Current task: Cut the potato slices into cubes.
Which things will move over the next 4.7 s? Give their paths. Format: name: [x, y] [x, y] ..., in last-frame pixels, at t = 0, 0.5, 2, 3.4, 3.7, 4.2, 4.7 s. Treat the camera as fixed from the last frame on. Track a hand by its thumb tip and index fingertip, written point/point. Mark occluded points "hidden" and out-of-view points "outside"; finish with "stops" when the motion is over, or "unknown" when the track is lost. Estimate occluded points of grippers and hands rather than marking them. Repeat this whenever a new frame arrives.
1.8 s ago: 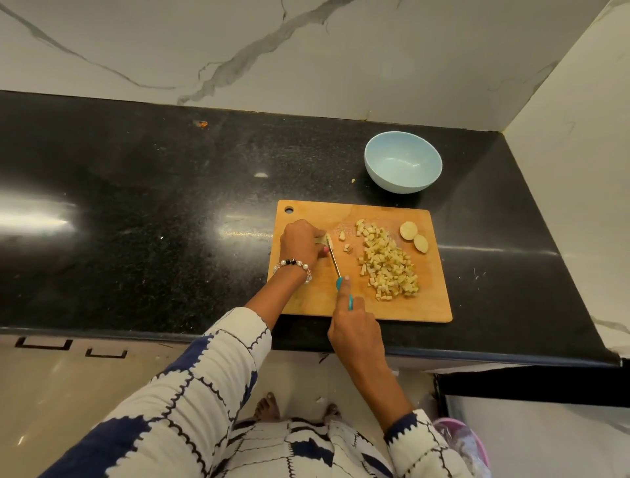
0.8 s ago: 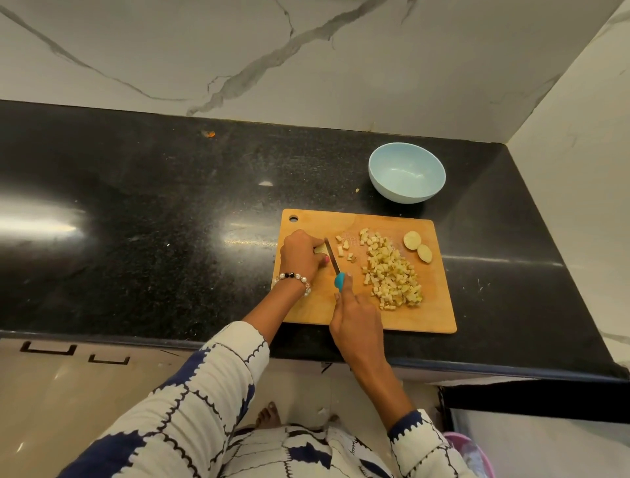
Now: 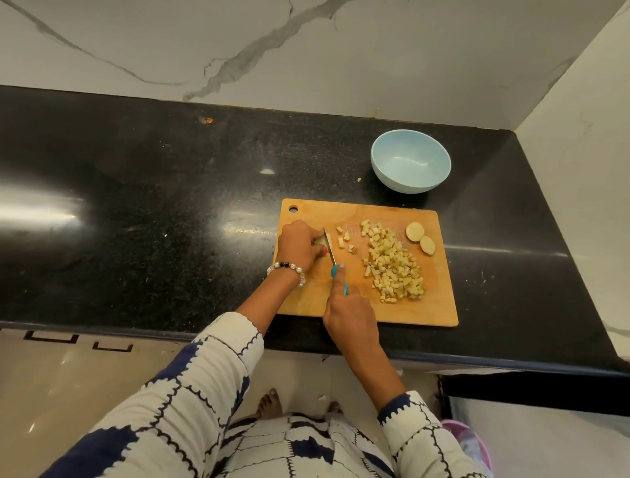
knife with blue handle: [334, 263] [346, 283] [330, 264] [368, 267] [332, 287] [359, 260] [440, 265]
left hand: [327, 243]/[319, 228] [328, 243]/[318, 228] [319, 243]/[313, 236] [306, 239]/[306, 228] [302, 239]/[307, 227] [307, 238]/[308, 227] [398, 220]/[404, 207]
right hand: [337, 292]/[346, 256] [349, 337]/[356, 297] [332, 285]/[343, 255] [366, 298]/[383, 265] [337, 308]/[345, 277] [360, 277]/[373, 256] [448, 279]/[442, 268]

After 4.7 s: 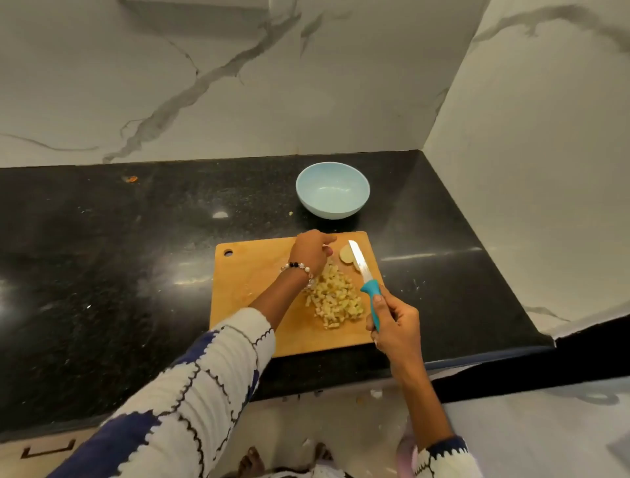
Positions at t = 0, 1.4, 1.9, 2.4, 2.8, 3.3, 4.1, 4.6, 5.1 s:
knife with blue handle: [368, 282] [281, 299] [278, 297] [285, 304] [273, 297] [285, 308] [285, 326] [268, 298] [282, 316]
round potato slice: [346, 254] [261, 282] stops
left hand: [328, 246]/[332, 233] [264, 283]/[259, 272] [268, 284]/[259, 269] [268, 284]/[259, 270] [268, 286]/[260, 271] [267, 285]/[257, 272] [265, 286]/[257, 272] stops
right hand: [377, 294]/[371, 285] [283, 319]/[290, 292] [285, 333]/[289, 301] [287, 326]/[294, 296] [282, 317]/[286, 284] [287, 330]/[295, 301] [292, 355]/[298, 314] [278, 319]/[280, 285] [286, 337]/[294, 303]

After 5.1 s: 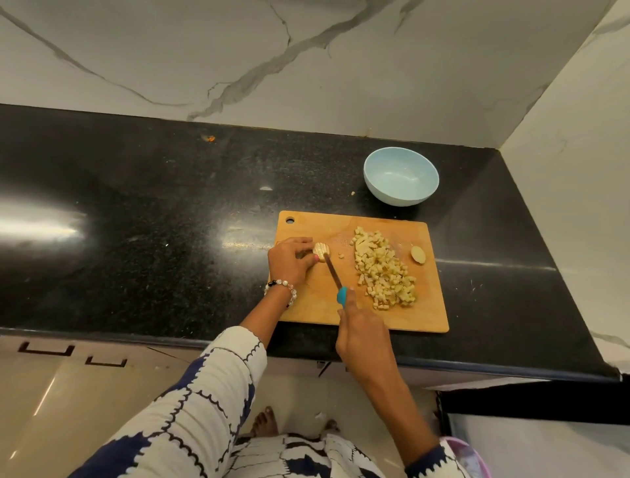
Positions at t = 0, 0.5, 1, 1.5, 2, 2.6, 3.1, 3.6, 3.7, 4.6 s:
knife with blue handle: [339, 287] [327, 269] [353, 279] [363, 271] [342, 276] [333, 274] [337, 296] [334, 272] [330, 272] [345, 279]
left hand: [318, 255]/[312, 243] [316, 254]/[310, 244] [311, 252]/[311, 234] [319, 254]/[325, 242] [317, 257]/[316, 238] [324, 256]/[315, 240] stops
right hand: [340, 307]/[352, 277] [330, 288]/[339, 259] [358, 290]/[357, 271] [368, 283]/[366, 268] [342, 289]/[351, 267] [334, 293]/[348, 265] [335, 359]/[343, 311] [331, 291]/[346, 269] [329, 291]/[342, 267] [346, 305]/[359, 275]

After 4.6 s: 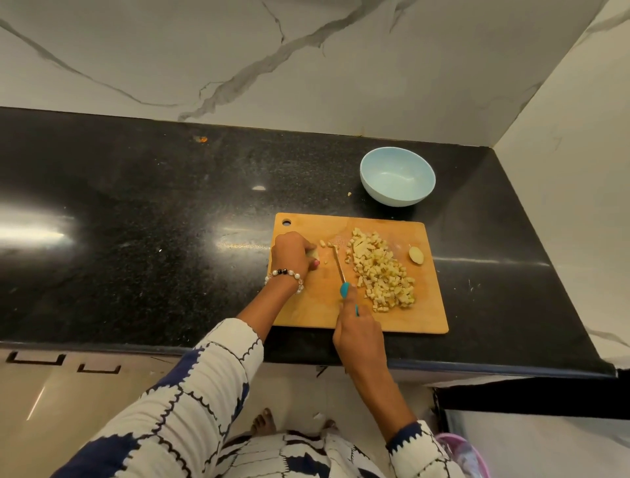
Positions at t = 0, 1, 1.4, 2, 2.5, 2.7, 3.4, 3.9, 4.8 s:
knife with blue handle: [344, 282] [329, 297] [347, 283] [319, 273] [330, 291] [324, 287] [343, 278] [351, 278] [445, 271]
left hand: [319, 258]/[309, 244] [315, 255]/[306, 249] [315, 258]/[306, 246] [311, 256]/[305, 249] [312, 255]/[305, 249] [302, 253]/[301, 247] [297, 250]/[298, 243] [301, 248]/[303, 242] [401, 235]/[393, 232]
right hand: [346, 308]/[358, 277] [331, 358]/[339, 311] [347, 307]/[361, 278] [320, 294]/[332, 265] [329, 320]/[343, 291] [325, 310]/[337, 284] [340, 301]/[352, 281] [354, 295]/[362, 273] [450, 291]/[450, 279]

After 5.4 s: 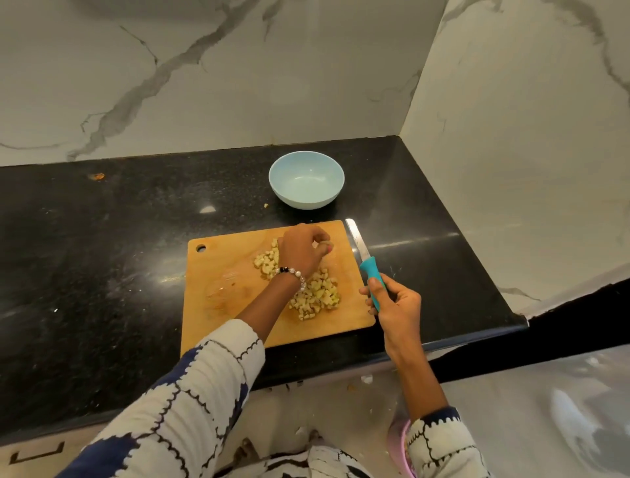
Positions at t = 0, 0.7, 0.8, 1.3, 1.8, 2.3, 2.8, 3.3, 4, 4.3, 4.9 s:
knife with blue handle: [367, 262] [263, 272] [254, 284] [244, 302] [240, 300] [249, 305] [237, 296] [244, 300] [243, 320] [241, 303] [231, 301]
oval potato end slice: [318, 244] [226, 283] [223, 285] [230, 278] stops
left hand: [332, 242]/[329, 238] [228, 290]/[225, 275] [223, 290]/[224, 272] [230, 281]/[229, 269] [234, 281]/[230, 272] [233, 276]/[228, 272] [229, 277]/[225, 272] [229, 277]/[223, 274] [229, 275]/[221, 275] [227, 276]/[220, 276] [222, 276]/[219, 278]
right hand: [373, 278]/[372, 270] [264, 290]/[273, 267] [256, 302]/[265, 278] [247, 322]/[256, 291] [246, 325]/[253, 290] [251, 328]/[261, 295] [246, 321]/[250, 285] [248, 321]/[256, 289] [254, 352]/[258, 309] [245, 325]/[254, 292] [243, 330]/[247, 289]

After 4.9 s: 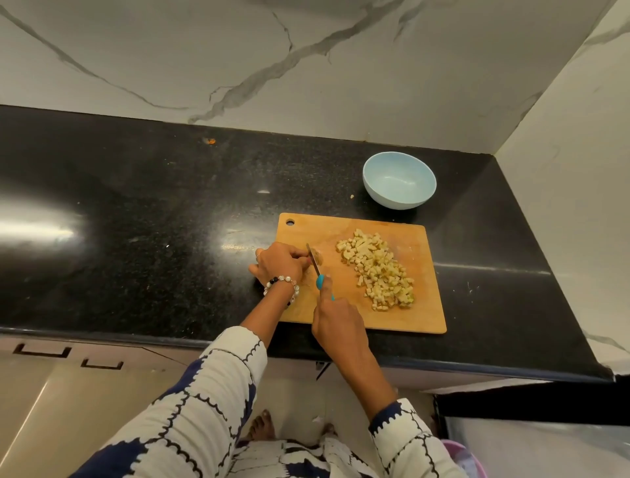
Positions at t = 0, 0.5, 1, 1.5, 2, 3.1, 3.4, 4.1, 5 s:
knife with blue handle: [319, 275] [357, 283] [343, 282] [334, 282] [333, 300] [331, 295] [326, 278] [329, 282] [330, 294]
left hand: [307, 251]/[304, 252] [322, 248]/[306, 249] [319, 260]/[321, 250] [323, 256]/[318, 247] [325, 254]/[318, 249] [319, 254]/[314, 249] [316, 254]/[311, 249] stops
right hand: [325, 303]/[334, 267] [359, 303]/[367, 277] [346, 301]/[353, 277] [333, 301]/[347, 275] [332, 336]/[345, 303] [331, 321]/[345, 289] [327, 298]/[340, 271] [329, 307]/[344, 277] [332, 318]/[344, 287]

